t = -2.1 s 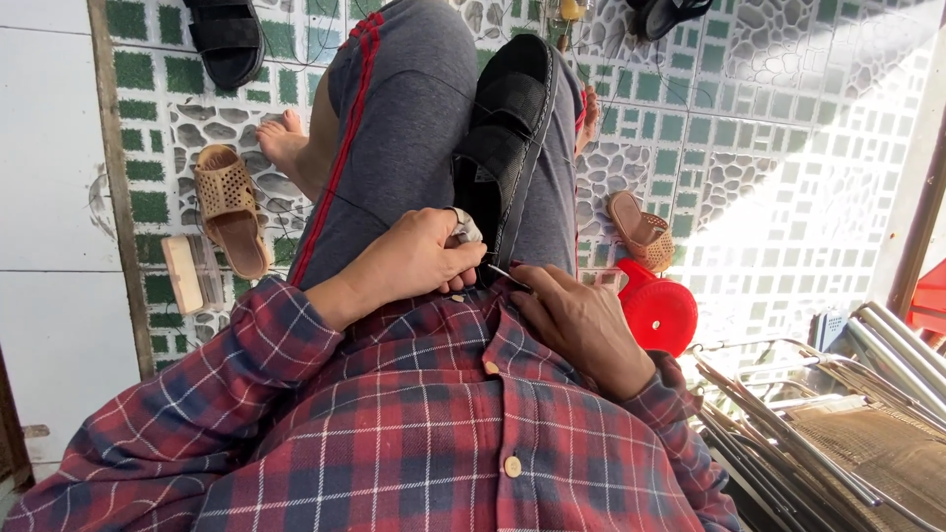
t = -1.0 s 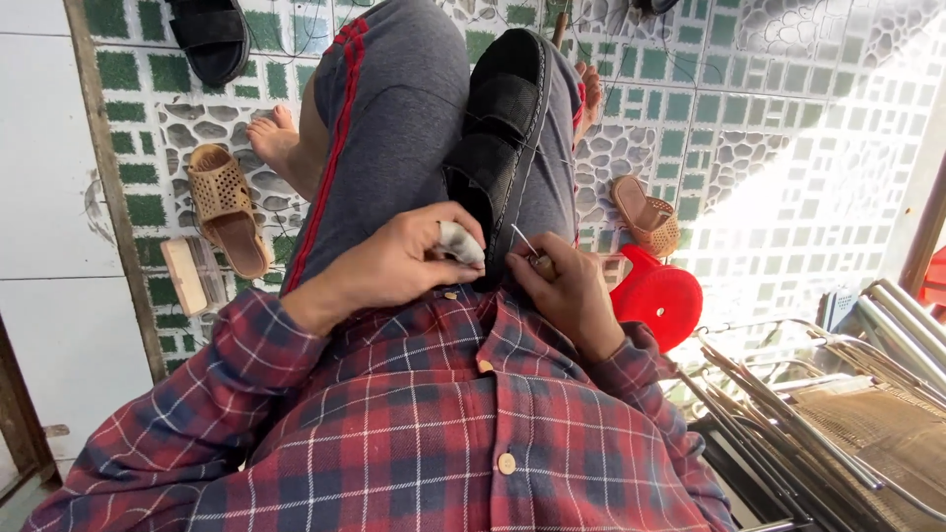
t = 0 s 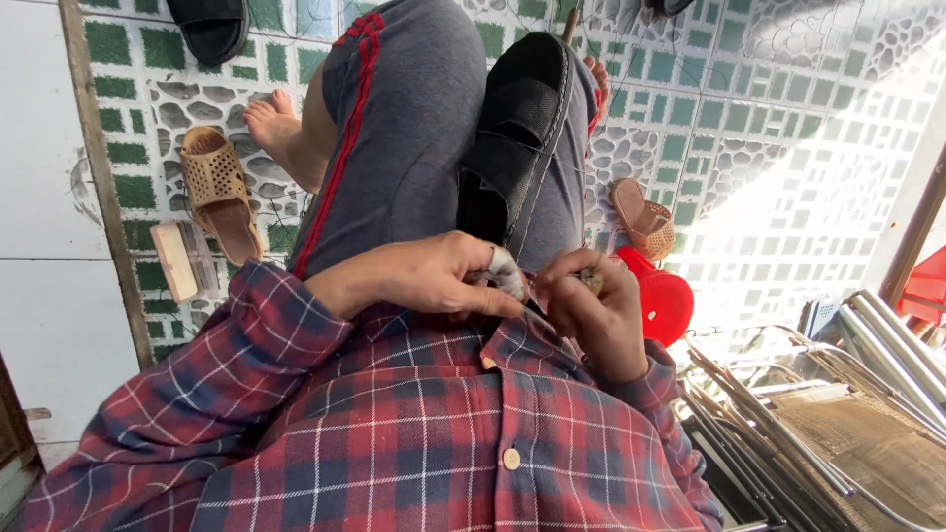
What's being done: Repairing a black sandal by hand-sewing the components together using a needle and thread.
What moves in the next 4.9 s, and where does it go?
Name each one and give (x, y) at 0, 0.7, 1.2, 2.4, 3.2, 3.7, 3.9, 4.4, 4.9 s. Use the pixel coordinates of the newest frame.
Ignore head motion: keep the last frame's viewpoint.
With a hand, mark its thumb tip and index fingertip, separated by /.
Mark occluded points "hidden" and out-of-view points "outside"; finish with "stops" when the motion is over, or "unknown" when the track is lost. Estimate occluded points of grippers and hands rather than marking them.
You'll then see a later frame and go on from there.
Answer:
wooden-handled sewing awl: (588, 276) (537, 282) (534, 282) (518, 277) (550, 296) (516, 282) (539, 283) (546, 275) (553, 267)
black sewing thread: (510, 273) (410, 164) (408, 175) (406, 172) (408, 166) (409, 166) (423, 147) (521, 232) (473, 220)
left hand: (504, 302)/(515, 293) (483, 271)/(462, 240) (494, 285)/(498, 221) (486, 281)/(472, 279) (501, 281)/(488, 282) (485, 262)/(477, 275) (481, 256)/(477, 272) (476, 267)/(482, 253) (429, 299)/(433, 295)
right hand: (553, 285)/(548, 275) (533, 291)/(515, 259) (543, 286)/(509, 259) (533, 294)/(506, 266) (512, 302)/(515, 288) (526, 296)/(518, 276) (561, 281)/(549, 260) (730, 259)/(734, 207) (522, 269)/(528, 265)

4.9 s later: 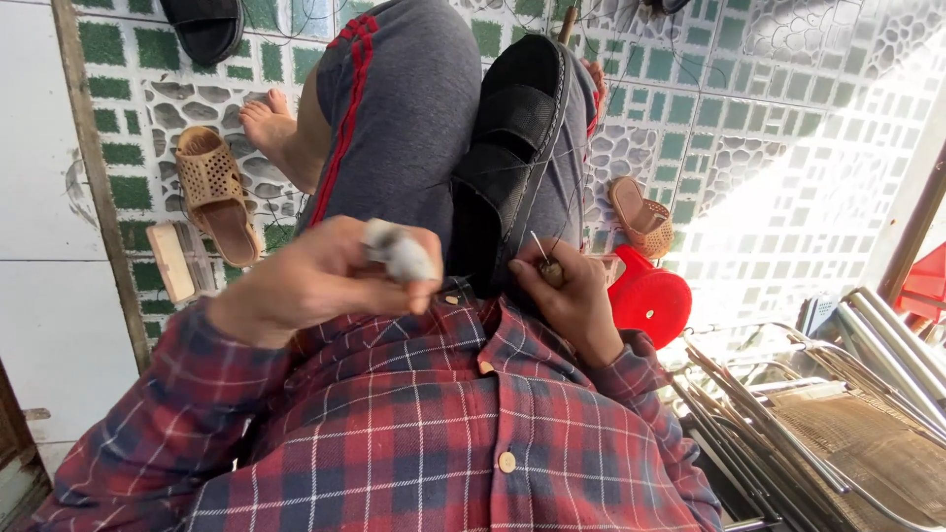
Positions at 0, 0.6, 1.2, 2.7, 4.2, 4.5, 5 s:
wooden-handled sewing awl: (548, 267) (555, 265) (547, 281) hidden (581, 261) (535, 275) (591, 299)
black sewing thread: (466, 222) (423, 164) (502, 196) (452, 247) (384, 153) (392, 157) (465, 232)
left hand: (419, 305)/(422, 302) (447, 247)/(438, 241) (507, 229)/(508, 240) (346, 203)/(322, 169) (474, 293)/(467, 293) (470, 250)/(462, 256) (482, 257)/(466, 256)
right hand: (517, 269)/(523, 265) (518, 271)/(517, 269) (501, 288)/(507, 286) (519, 288)/(502, 251) (514, 280)/(496, 255) (516, 277)/(495, 256) (585, 309)/(565, 282)

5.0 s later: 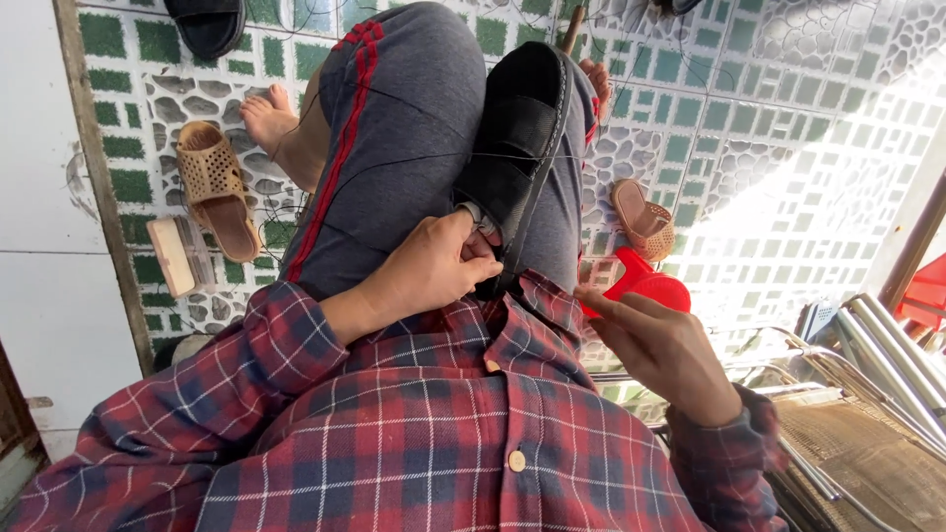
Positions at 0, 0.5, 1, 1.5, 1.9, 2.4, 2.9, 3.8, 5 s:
black two-strap sandal: (514, 163) (508, 149) (496, 164) (482, 164) (497, 165) (510, 155) (514, 169) (506, 147) (518, 144)
wooden-handled sewing awl: (603, 307) (557, 273) (514, 270) (813, 192) (711, 218) (544, 261) (536, 263) hidden (528, 251)
black sewing thread: (480, 236) (491, 255) (462, 236) (464, 216) (475, 236) (485, 212) (509, 171) (397, 211) (374, 215)
left hand: (496, 262)/(481, 260) (496, 273)/(466, 275) (467, 261)/(462, 265) (455, 247)/(448, 245) (456, 250)/(453, 254) (463, 206)/(467, 220) (520, 79)/(521, 107) (225, 164)/(179, 114) (495, 275)/(488, 220)
right hand: (596, 317)/(578, 290) (520, 284)/(528, 275) (513, 295)/(514, 271) (746, 228)/(750, 194) (596, 252)/(607, 217) (504, 276)/(508, 268) (501, 280)/(505, 279) (535, 284)/(525, 242) (531, 267)/(510, 240)

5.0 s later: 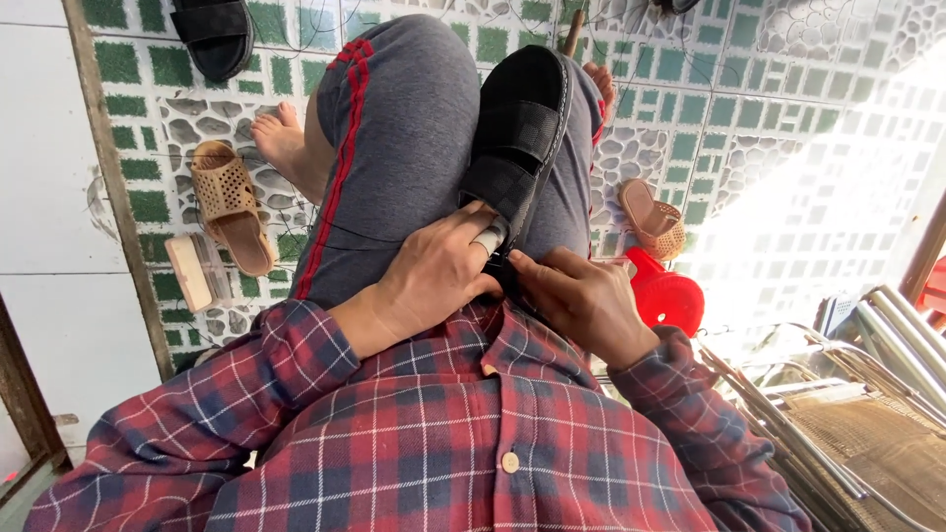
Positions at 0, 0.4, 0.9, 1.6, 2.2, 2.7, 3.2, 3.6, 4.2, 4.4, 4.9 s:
wooden-handled sewing awl: (529, 267) (531, 268) (539, 273) (580, 300) (565, 290) (522, 286) (532, 280) (538, 276) (549, 270) (542, 269) (588, 277)
black sewing thread: (377, 239) (372, 234) (471, 249) (491, 274) (496, 263) (476, 251) (489, 245) (494, 251) (502, 232) (497, 204) (504, 283)
left hand: (498, 292)/(488, 238) (475, 276)/(449, 279) (491, 263)/(479, 264) (494, 281)/(479, 279) (503, 264)/(489, 292) (493, 267)/(485, 284) (478, 247)/(479, 257) (485, 259)/(468, 263) (507, 195)/(505, 211) (496, 109)/(500, 135) (476, 304)/(485, 300)
right hand: (533, 283)/(510, 258) (534, 284)/(512, 259) (532, 281)/(509, 261) (547, 309)/(552, 284) (518, 286)/(531, 270) (518, 298)/(522, 281) (683, 248)/(682, 264) (634, 256)/(662, 212) (512, 281)/(514, 275) (501, 280)/(506, 275) (561, 291)/(554, 265)

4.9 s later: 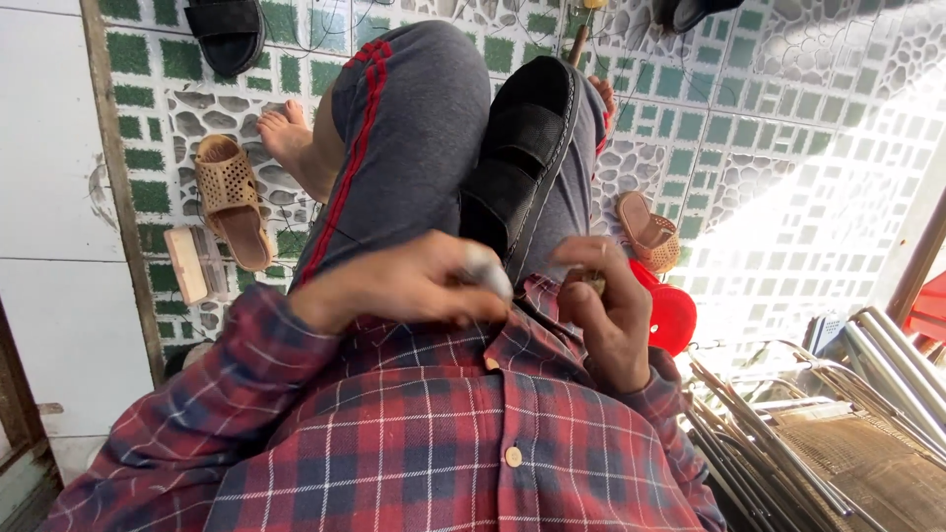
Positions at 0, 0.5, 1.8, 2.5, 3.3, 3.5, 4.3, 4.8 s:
wooden-handled sewing awl: (591, 278) hidden (520, 267) (543, 279) (576, 298) (565, 283) (514, 276) (851, 235)
black sewing thread: (510, 281) (468, 245) (480, 271) (470, 238) (518, 261) (509, 260) (475, 237) (465, 246)
left hand: (483, 300)/(491, 296) (387, 209)/(378, 202) (471, 268)/(441, 275) (484, 254)/(479, 250) (490, 263)/(482, 266) (498, 278)/(479, 277) (494, 252)/(478, 273) (473, 255)/(472, 245)
right hand: (565, 291)/(559, 265) (528, 291)/(516, 252) (532, 287)/(513, 260) (528, 283)/(508, 261) (550, 309)/(555, 276) (528, 281)/(533, 268) (521, 298)/(519, 276) (843, 261)/(860, 216)

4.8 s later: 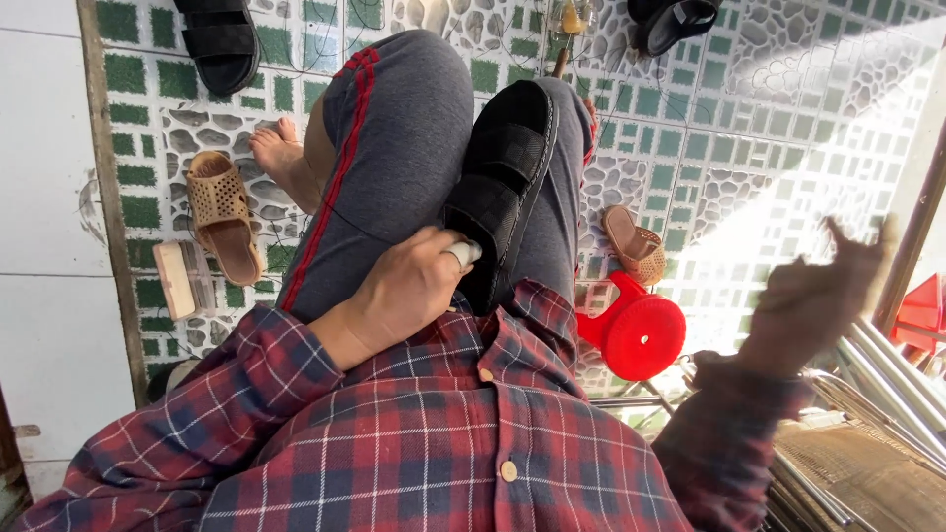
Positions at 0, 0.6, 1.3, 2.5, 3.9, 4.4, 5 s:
black two-strap sandal: (498, 189) (499, 185) (496, 216) (671, 64) (417, 13) (383, 10) (338, 33)
wooden-handled sewing awl: (837, 239) (543, 278) (548, 306) (800, 187) (498, 177) (485, 174) (473, 188)
black sewing thread: (458, 257) (494, 268) (510, 279) (520, 89) (336, 85) (305, 93) hidden
left hand: (465, 266)/(464, 256) (471, 268)/(474, 281) (501, 247)/(505, 257) (283, 88)/(297, 123) outside outside outside
right hand: (830, 265)/(844, 221) (508, 285)/(514, 283) (511, 321)/(515, 316) (752, 171)/(782, 150) (488, 154)/(494, 106) (464, 152)/(473, 91) (463, 160)/(472, 108)

